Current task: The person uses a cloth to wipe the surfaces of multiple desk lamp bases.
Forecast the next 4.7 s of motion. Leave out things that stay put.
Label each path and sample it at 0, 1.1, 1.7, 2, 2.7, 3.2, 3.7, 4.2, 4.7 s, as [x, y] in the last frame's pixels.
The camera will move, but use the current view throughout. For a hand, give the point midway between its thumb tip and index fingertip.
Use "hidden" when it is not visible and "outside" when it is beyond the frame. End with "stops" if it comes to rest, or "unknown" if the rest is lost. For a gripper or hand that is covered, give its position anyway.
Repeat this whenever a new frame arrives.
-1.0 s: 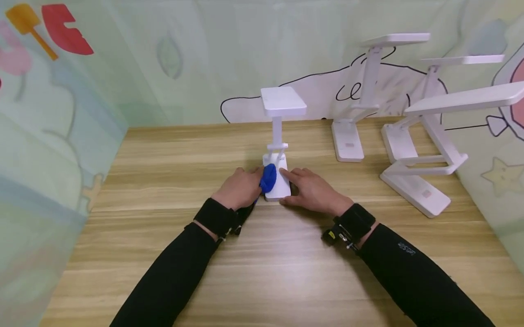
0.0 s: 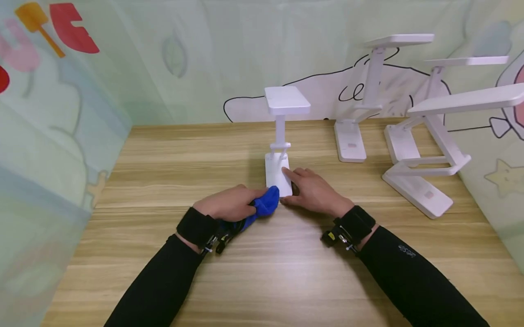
blue cleaning cloth: [264, 203] [283, 184] [298, 176] [307, 171] [303, 173] stops
white folding desk lamp: [280, 143] [280, 143] [280, 143] [280, 143] [278, 142] [268, 140] [239, 133] [203, 129] [177, 125]
left hand: [271, 196] [283, 167] [289, 173] [291, 187] [296, 189] [287, 186] [261, 179] [231, 172] [205, 167]
right hand: [288, 184] [282, 178] [305, 174] [318, 173] [314, 176] stops

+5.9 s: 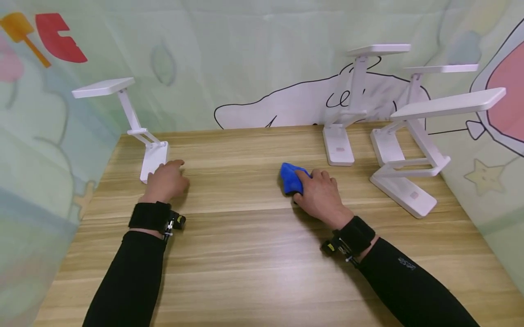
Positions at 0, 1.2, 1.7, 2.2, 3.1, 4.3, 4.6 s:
blue cleaning cloth: [292, 179] [277, 198] [276, 203] [275, 204] [273, 208] [283, 244] [281, 238]
white folding desk lamp: [355, 109] [355, 109] [355, 109] [354, 109] [337, 117] [278, 142] [277, 143]
left hand: [191, 171] [279, 207] [278, 212] [276, 215] [274, 219] [281, 235] [277, 230]
right hand: [302, 182] [292, 186] [332, 160] [333, 160] [319, 170] [274, 196] [281, 186]

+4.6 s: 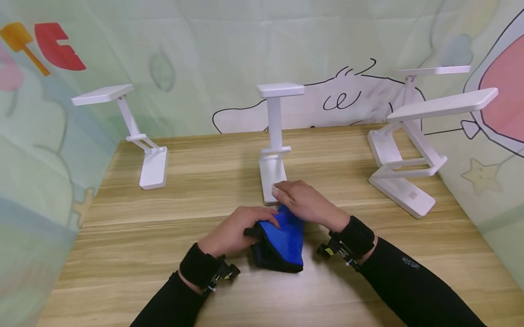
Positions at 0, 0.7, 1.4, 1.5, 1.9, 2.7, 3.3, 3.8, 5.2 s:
blue cleaning cloth: [281, 241] [283, 199] [287, 209] [285, 208] [281, 205] [300, 184] [274, 174] [272, 172] [277, 172]
left hand: [276, 233] [279, 213] [278, 196] [277, 193] [280, 192] [274, 186] [273, 182] stops
right hand: [280, 188] [295, 184] [303, 180] [302, 181] [286, 200] [307, 186] [283, 172] [282, 169] [282, 176]

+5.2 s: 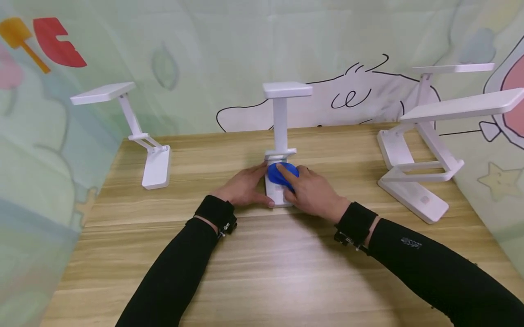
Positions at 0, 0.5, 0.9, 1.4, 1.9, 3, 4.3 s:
blue cleaning cloth: [282, 174] [279, 163] [277, 167] [284, 168] [298, 181] [295, 190] [285, 176]
right hand: [287, 178] [287, 166] [284, 169] [292, 173] [301, 176] [299, 179] [291, 183]

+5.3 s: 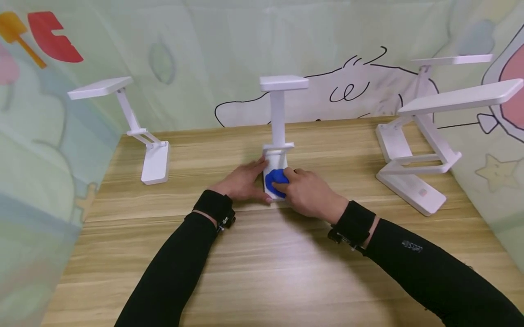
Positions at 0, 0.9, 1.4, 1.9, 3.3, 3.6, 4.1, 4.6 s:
blue cleaning cloth: [277, 183] [274, 190] [282, 164] [289, 191] [275, 202] [283, 199] [311, 178] [285, 176]
right hand: [284, 188] [283, 196] [288, 171] [295, 198] [289, 211] [296, 209] [317, 187] [292, 175]

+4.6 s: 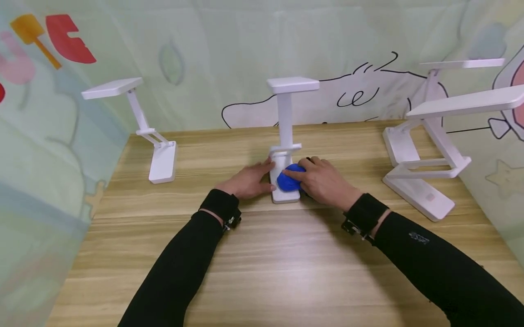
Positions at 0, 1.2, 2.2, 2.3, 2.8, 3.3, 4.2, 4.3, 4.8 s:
blue cleaning cloth: [291, 178] [302, 220] [267, 189] [257, 186] [276, 170] [280, 168] [275, 166] [282, 168] [280, 186]
left hand: [281, 174] [272, 169] [269, 180] [260, 181] [278, 174] [279, 176] [275, 176] [279, 174] [282, 190]
right hand: [298, 177] [307, 205] [289, 192] [297, 192] [296, 188] stops

